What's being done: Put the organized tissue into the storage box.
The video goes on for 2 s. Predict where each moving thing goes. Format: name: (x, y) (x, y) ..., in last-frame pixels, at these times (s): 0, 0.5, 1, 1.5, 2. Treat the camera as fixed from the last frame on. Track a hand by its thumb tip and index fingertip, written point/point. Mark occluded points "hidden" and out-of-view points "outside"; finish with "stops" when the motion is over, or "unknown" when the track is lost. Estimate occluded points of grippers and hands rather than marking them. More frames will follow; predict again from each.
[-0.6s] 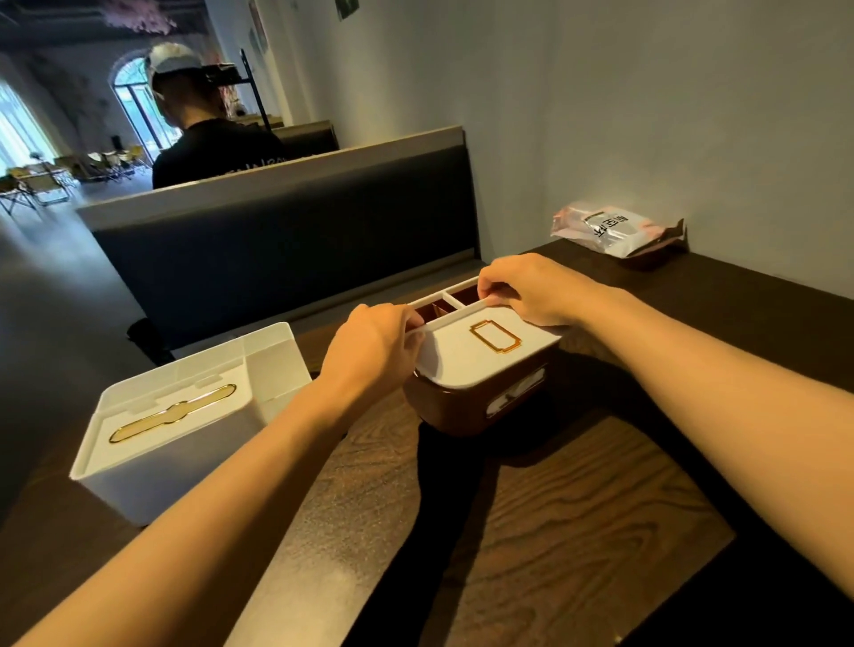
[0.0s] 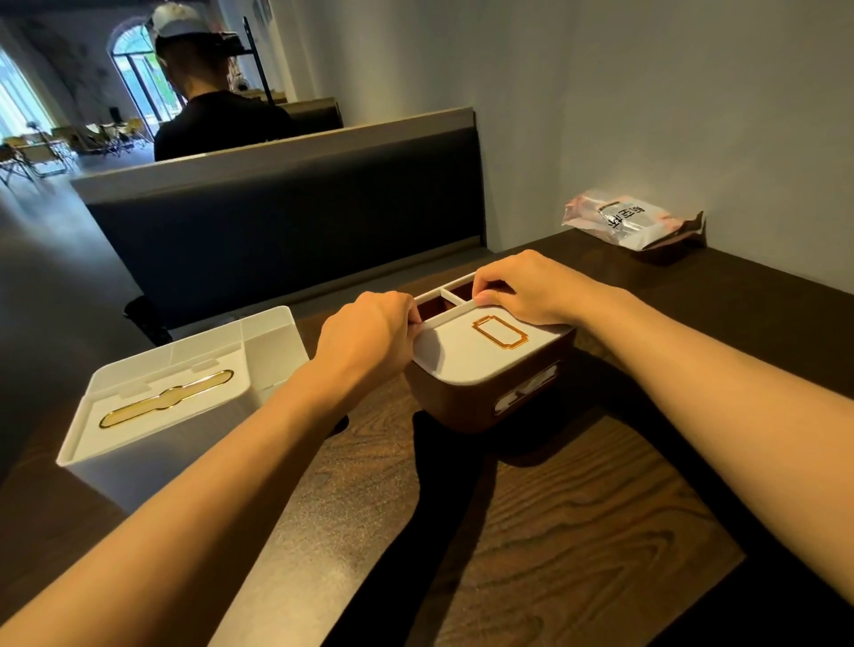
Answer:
white lid with gold-rimmed slot: (496, 334) (483, 344) (483, 348) (458, 364) (435, 367)
brown tissue storage box: (486, 376) (479, 379) (479, 382) (456, 397) (436, 406)
left hand: (416, 323)/(414, 321) (455, 328)/(435, 314) (461, 336)/(434, 331) (430, 348)/(410, 344) (372, 365)/(373, 355)
right hand: (476, 300)/(469, 300) (462, 304)/(466, 305) (462, 304)/(461, 316) (443, 323)/(457, 336) (416, 309)/(417, 278)

